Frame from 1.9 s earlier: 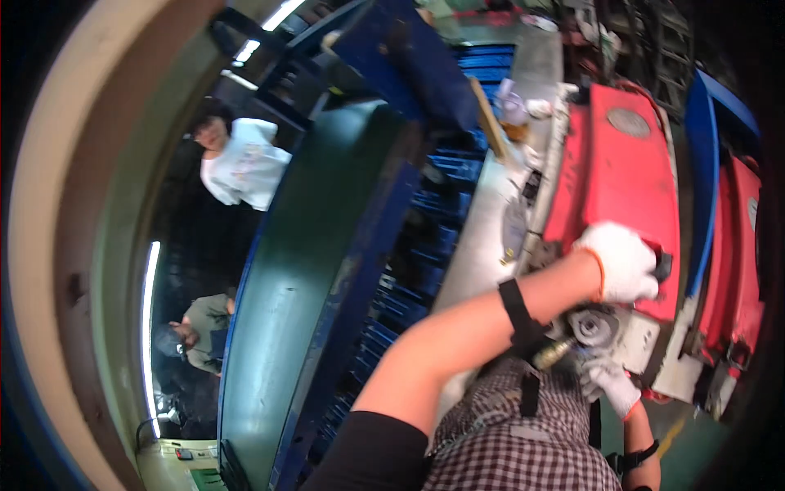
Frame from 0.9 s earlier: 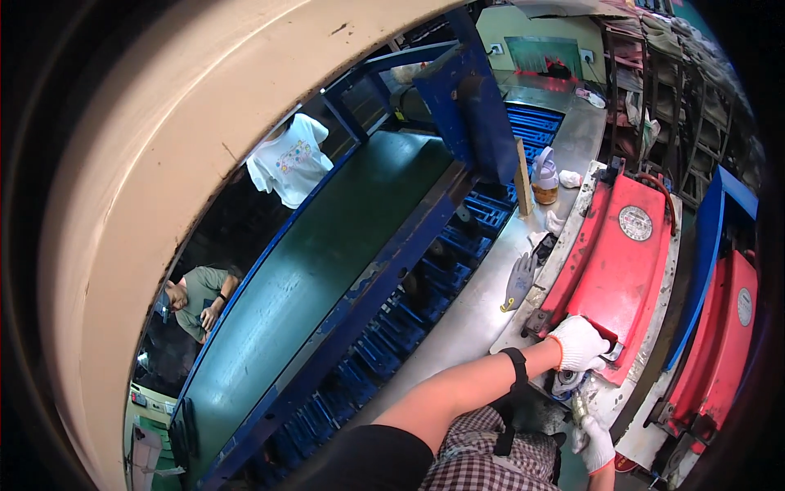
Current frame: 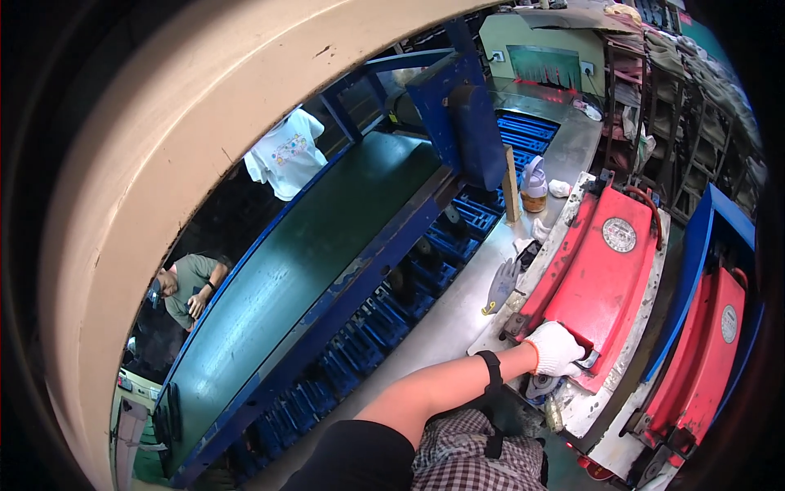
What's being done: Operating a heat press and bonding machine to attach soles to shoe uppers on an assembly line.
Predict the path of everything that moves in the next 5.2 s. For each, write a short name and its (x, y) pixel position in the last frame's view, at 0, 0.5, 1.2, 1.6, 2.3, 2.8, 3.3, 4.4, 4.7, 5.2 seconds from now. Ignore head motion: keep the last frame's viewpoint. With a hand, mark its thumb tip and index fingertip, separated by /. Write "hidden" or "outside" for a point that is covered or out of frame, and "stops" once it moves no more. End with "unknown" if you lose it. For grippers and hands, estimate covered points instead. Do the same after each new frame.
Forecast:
black shoe on a green last: hidden hidden hidden hidden hidden hidden hidden hidden (686, 377) (615, 367)
left hand: (574, 375)/(565, 358) (575, 375)/(567, 358) (576, 376)/(568, 358) (576, 376)/(568, 358) (574, 373)/(567, 357) (576, 372)/(567, 358) (590, 355)/(582, 348) unknown
right hand: (670, 470)/(674, 472) (665, 472)/(677, 468) (666, 472)/(675, 475) (667, 473)/(672, 475) (663, 474)/(669, 475) (663, 473)/(669, 474) (665, 474)/(671, 473) (666, 405)/(695, 386) (689, 390)/(707, 372) (645, 415)/(637, 377)

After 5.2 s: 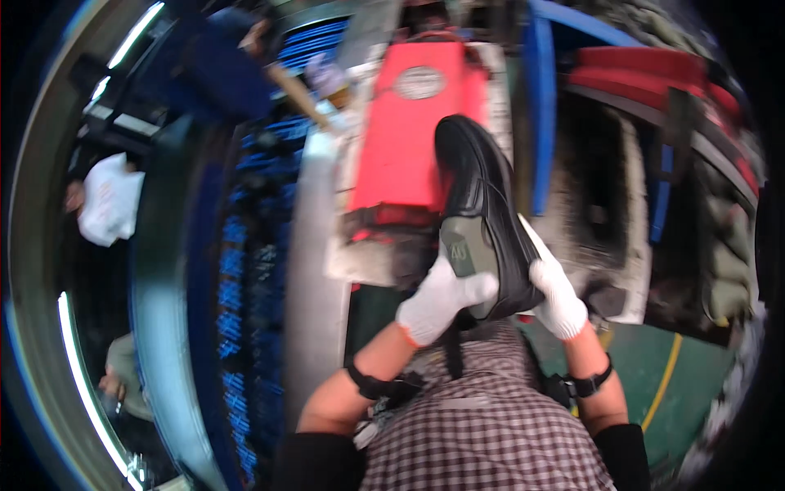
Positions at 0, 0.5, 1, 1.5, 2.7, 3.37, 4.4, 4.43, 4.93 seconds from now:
red press lid: (662, 104) (662, 104) (662, 104) (662, 104) (662, 104) (662, 104) (666, 184) (658, 184) (608, 170)
black shoe on a green last: (483, 216) (288, 296) (245, 252) (255, 260) hidden hidden hidden hidden hidden
black shoe on a green last: hidden hidden hidden (243, 362) (342, 267) (598, 195) hidden hidden hidden
left hand: (482, 272)/(472, 216) (281, 300)/(279, 291) (253, 255)/(238, 259) (240, 348)/(239, 366) (342, 336)/(344, 297) (639, 137)/(582, 31) (671, 220)/(690, 195) (658, 234)/(677, 212) (593, 274)/(602, 268)
right hand: (536, 264)/(509, 219) (425, 304)/(410, 285) (439, 309)/(422, 293) (454, 310)/(437, 294) (391, 355)/(388, 281) (590, 203)/(614, 172) (617, 310)/(612, 311) (609, 318)/(602, 321) (596, 335)/(575, 332)

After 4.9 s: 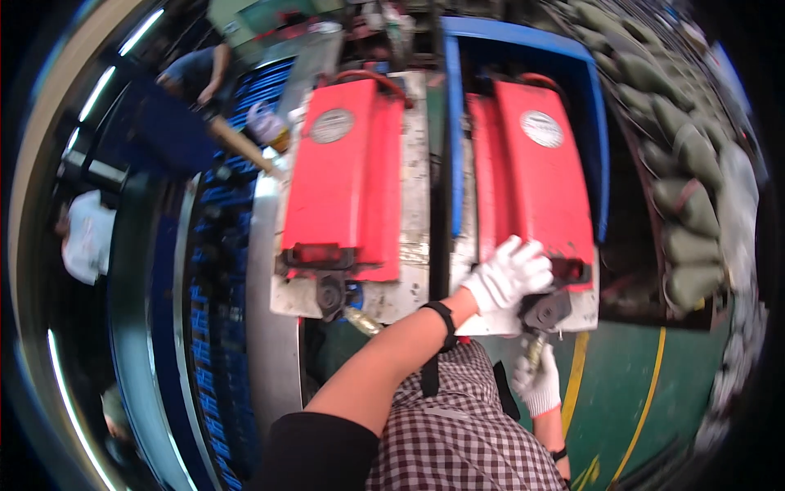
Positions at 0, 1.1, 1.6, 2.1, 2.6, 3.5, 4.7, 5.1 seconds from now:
red press lid: (341, 178) (341, 178) (341, 178) (341, 178) (341, 178) (337, 181) (297, 132) (297, 132)
red press lid: (534, 178) (527, 195) stops
locking lever with gold handle: (362, 322) hidden hidden hidden hidden (336, 329) (313, 332) (313, 332)
locking lever with gold handle: (532, 354) (574, 326) stops
black shoe on a green last: hidden hidden hidden hidden hidden hidden (294, 237) (232, 313)
left hand: (532, 286)/(540, 278) (368, 273)/(349, 266) (371, 276)/(353, 267) (370, 273)/(355, 266) unknown
right hand: (552, 345)/(529, 346) (354, 320)/(370, 302) (357, 317)/(371, 303) (360, 317)/(371, 303) (360, 317)/(373, 305) (326, 333)/(341, 343) (313, 253)/(317, 237) (322, 306)/(315, 277)

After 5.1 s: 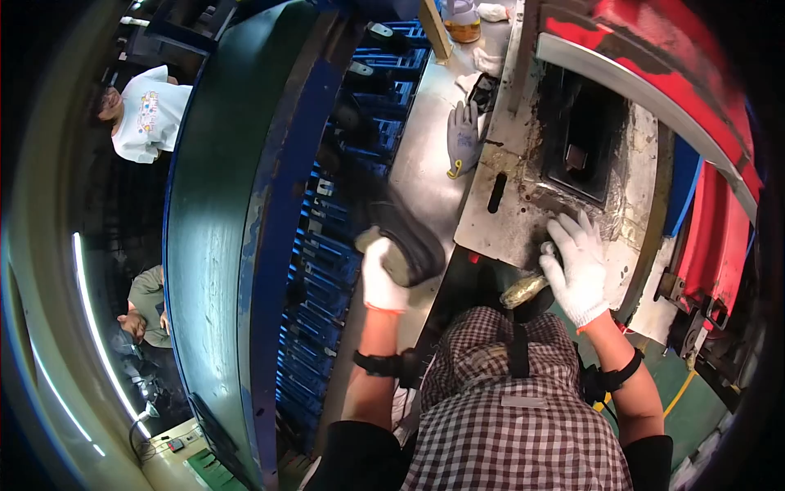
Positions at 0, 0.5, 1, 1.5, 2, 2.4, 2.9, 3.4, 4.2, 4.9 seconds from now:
red press lid: (656, 68) (656, 68) (656, 68) (656, 68) (656, 68) (656, 68) (686, 96) (643, 134) (589, 119) (599, 112)
locking lever with gold handle: (524, 290) (524, 290) (524, 290) (524, 290) (524, 290) (524, 290) (524, 290) (524, 290) (532, 304) (589, 294)
black shoe on a green last: (392, 231) (321, 198) (323, 188) (323, 188) (323, 188) hidden hidden hidden hidden hidden
black shoe on a green last: hidden hidden (293, 292) (284, 302) (426, 238) (584, 162) (575, 134) (579, 173) hidden hidden
left hand: (379, 239)/(386, 224) (319, 197)/(303, 199) (279, 278)/(285, 293) (282, 301)/(290, 293) (409, 307)/(427, 264) (485, 231)/(478, 159) unknown
right hand: (542, 260)/(549, 223) (556, 259)/(557, 234) (569, 258)/(565, 233) (580, 260)/(576, 233) (485, 311)/(497, 239) (589, 180)/(607, 139) (553, 141)/(590, 108) (612, 231)/(611, 229) (524, 279)/(508, 286) (689, 335)/(695, 331)

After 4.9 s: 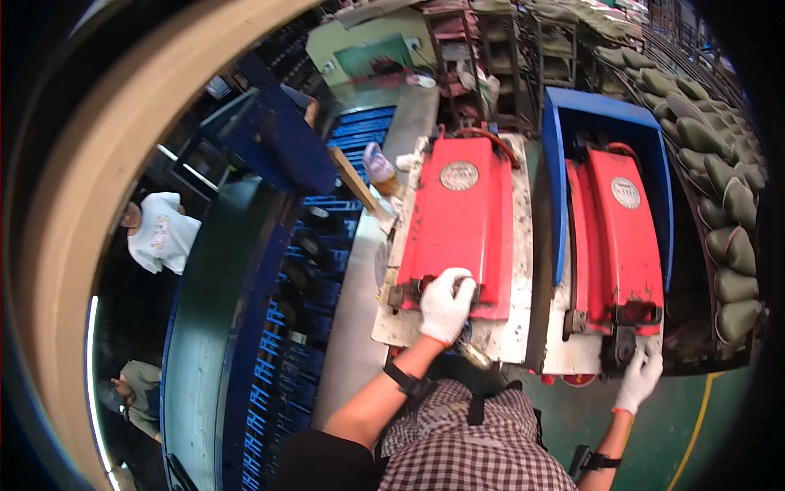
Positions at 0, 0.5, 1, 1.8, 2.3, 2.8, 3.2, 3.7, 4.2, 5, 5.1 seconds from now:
red press lid: (617, 239) (617, 239) (617, 239) (621, 236) (679, 185) (662, 162) stops
locking lever with gold handle: (640, 358) (632, 361) (631, 366) (600, 379) stops
black shoe on a green last: hidden hidden hidden hidden (610, 267) (621, 278) (492, 291) (336, 347) hidden hidden hidden
left hand: (476, 283)/(471, 279) (603, 340)/(618, 312) (616, 334)/(613, 319) (632, 318)/(630, 299) (679, 175)/(676, 136) (518, 251)/(512, 225) (463, 317)/(484, 291) (329, 352)/(331, 344) (305, 319)/(284, 312) (461, 314)/(456, 301) (462, 314)/(456, 300)
right hand: (638, 352)/(645, 345) (635, 353)/(633, 362) (635, 351)/(632, 361) (590, 388)/(595, 388) (601, 284)/(625, 253) (647, 281)/(619, 281) (533, 328)/(516, 290) (460, 346)/(449, 329) (460, 348)/(461, 344) (448, 337)/(449, 334) (448, 336)/(449, 335)

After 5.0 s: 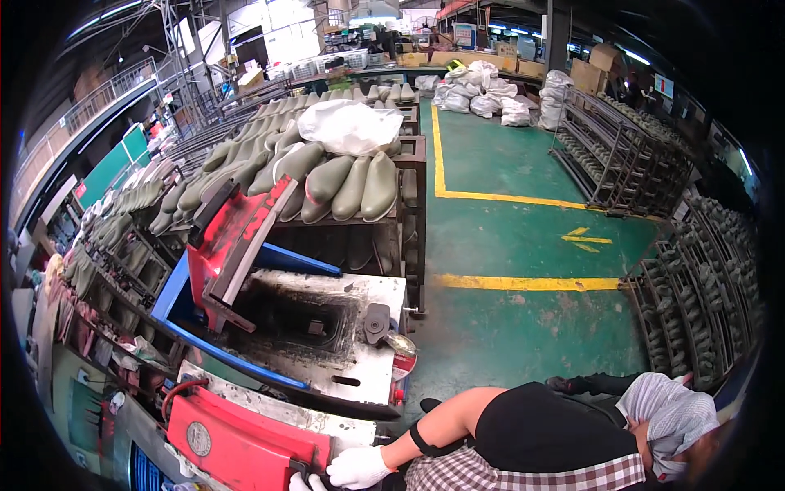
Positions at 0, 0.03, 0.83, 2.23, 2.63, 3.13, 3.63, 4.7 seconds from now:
right hand: (344, 485)/(343, 483) (343, 485)/(342, 483) (329, 481)/(320, 478) (343, 481)/(336, 476) stops

